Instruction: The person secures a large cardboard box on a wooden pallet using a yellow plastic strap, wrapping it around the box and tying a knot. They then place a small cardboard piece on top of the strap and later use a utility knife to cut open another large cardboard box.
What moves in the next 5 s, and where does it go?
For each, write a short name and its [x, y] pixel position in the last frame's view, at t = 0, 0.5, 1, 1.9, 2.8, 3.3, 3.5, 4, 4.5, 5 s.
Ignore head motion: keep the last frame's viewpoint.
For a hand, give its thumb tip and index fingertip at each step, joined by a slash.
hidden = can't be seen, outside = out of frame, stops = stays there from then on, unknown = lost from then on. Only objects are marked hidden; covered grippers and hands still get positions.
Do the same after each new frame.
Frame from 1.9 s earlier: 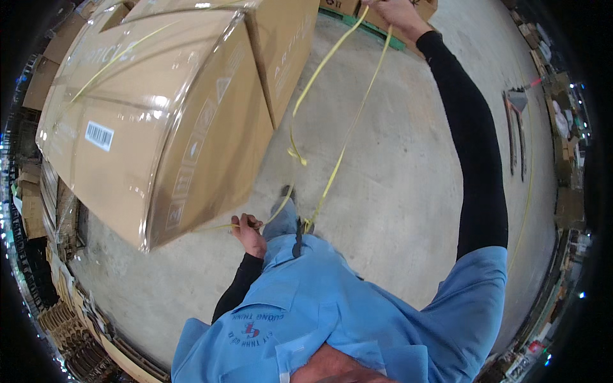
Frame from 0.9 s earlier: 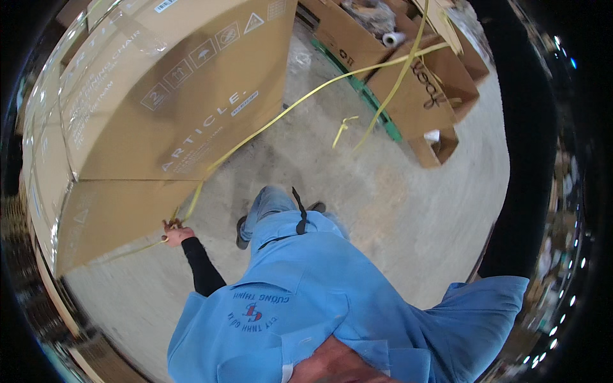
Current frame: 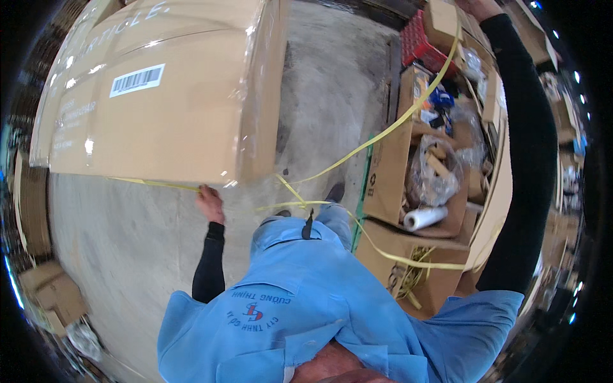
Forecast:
yellow plastic strap: [369, 144] [392, 28] outside outside outside outside outside hidden hidden outside
left hand: [203, 185]/[207, 191] [303, 133]/[310, 137] outside outside outside outside outside outside outside outside

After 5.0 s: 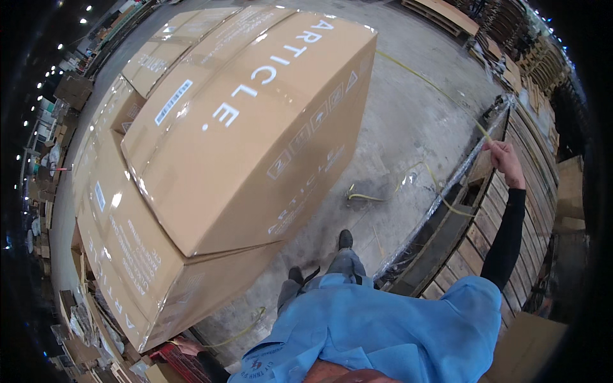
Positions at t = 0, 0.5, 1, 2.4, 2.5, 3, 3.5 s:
yellow plastic strap: [436, 88] [120, 344] [112, 335] [72, 333] [88, 338] [162, 335] [155, 318]
left hand: [172, 338]/[174, 335] [149, 366]/[157, 365] [68, 306]/[73, 311] [78, 349]/[76, 345] [97, 364]/[95, 361] [187, 353]/[190, 350] [215, 364]/[215, 356]
right hand: [489, 141]/[484, 152] [374, 190]/[366, 191] [338, 288]/[333, 279] [205, 363]/[204, 350] [198, 353]/[197, 340] [154, 337]/[164, 321] [158, 328]/[170, 332]

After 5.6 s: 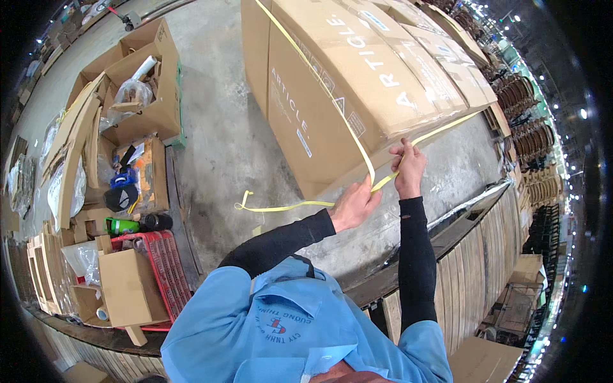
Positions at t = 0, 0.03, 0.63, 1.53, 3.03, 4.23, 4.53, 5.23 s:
yellow plastic strap: [368, 161] [371, 161] [332, 118] [333, 100] [365, 120] [355, 127] [357, 126] [423, 70]
left hand: [378, 193]/[372, 178] [380, 191]/[374, 176] [364, 207]/[366, 208] [328, 119]/[329, 149] [370, 131]/[387, 140] [357, 135]/[362, 144] [361, 133]/[366, 144] [404, 51]/[406, 53]
right hand: [403, 140]/[396, 139] [403, 141]/[396, 140] [340, 139]/[372, 139] [550, 234]/[552, 212] [380, 144]/[373, 146] [362, 154]/[360, 157] [363, 153]/[361, 156] [443, 90]/[439, 92]

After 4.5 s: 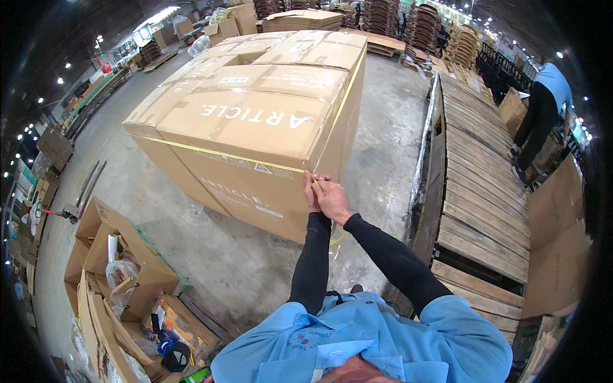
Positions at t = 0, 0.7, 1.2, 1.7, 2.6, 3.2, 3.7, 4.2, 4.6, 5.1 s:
yellow plastic strap: [295, 170] [297, 89] [284, 87] [282, 96] [243, 87] [253, 95] [250, 90] [258, 74] [263, 74] [265, 71]
left hand: [303, 171]/[314, 175] [275, 88]/[277, 88] [265, 91]/[261, 95] [274, 95]/[268, 99] [256, 99]/[256, 95] [255, 99]/[250, 97] [251, 94]/[240, 93] [252, 76]/[247, 80] [262, 75]/[256, 76] [265, 82]/[262, 83]
right hand: [314, 185]/[316, 188] [321, 88]/[321, 92] [328, 70]/[330, 71] [293, 52]/[296, 52] [258, 86]/[257, 88] [256, 86]/[253, 85] [256, 90]/[259, 85] [259, 82]/[262, 76] [267, 73]/[266, 74] [281, 70]/[281, 68]

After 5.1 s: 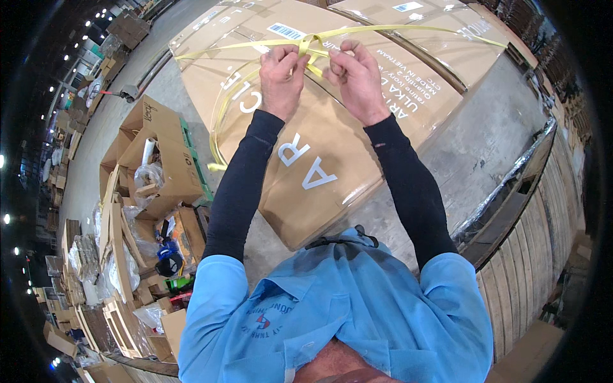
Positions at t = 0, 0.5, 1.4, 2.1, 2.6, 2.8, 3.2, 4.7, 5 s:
yellow plastic strap: [306, 46] [321, 66] [320, 120] [308, 110] [310, 116] [303, 116] [307, 114] [310, 77] [297, 78]
left hand: [306, 61]/[300, 63] [324, 95]/[320, 79] [331, 110]/[313, 109] [317, 103]/[312, 85] [264, 135]/[256, 113] [259, 133]/[253, 108] [301, 101]/[307, 99] [291, 75]/[338, 76] [284, 72]/[318, 73]
right hand: [334, 54]/[337, 48] [358, 77]/[356, 84] [355, 203]/[361, 215] [355, 204]/[374, 175] [363, 210]/[363, 199] [335, 220]/[334, 206] [368, 203]/[357, 188] [332, 112]/[341, 120] [322, 116]/[329, 129]

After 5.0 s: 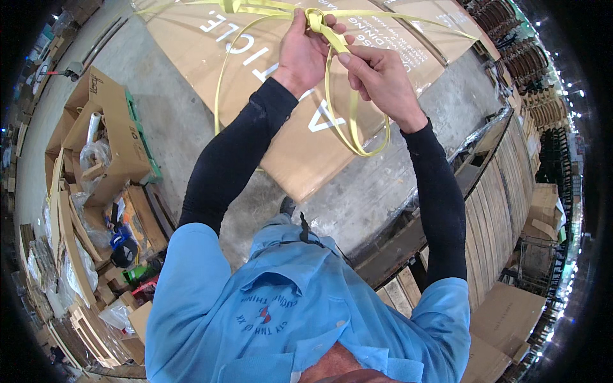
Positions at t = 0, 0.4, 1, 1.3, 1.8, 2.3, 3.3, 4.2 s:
yellow plastic strap: [315, 19] [318, 14] [321, 10] [326, 13] [315, 12] [315, 19] [317, 21] [315, 24]
left hand: [295, 14]/[333, 20] [308, 7]/[337, 15] [306, 3]/[335, 9] outside/[331, 4] [304, 0]/[325, 4] outside [294, 5]/[324, 15] [306, 1]/[323, 4]
right hand: [344, 57]/[343, 72] [349, 45]/[349, 52] [349, 30]/[351, 44] [339, 28]/[348, 36] [331, 32]/[335, 37] [341, 33]/[349, 41] [327, 37]/[332, 39] [328, 53]/[333, 53]

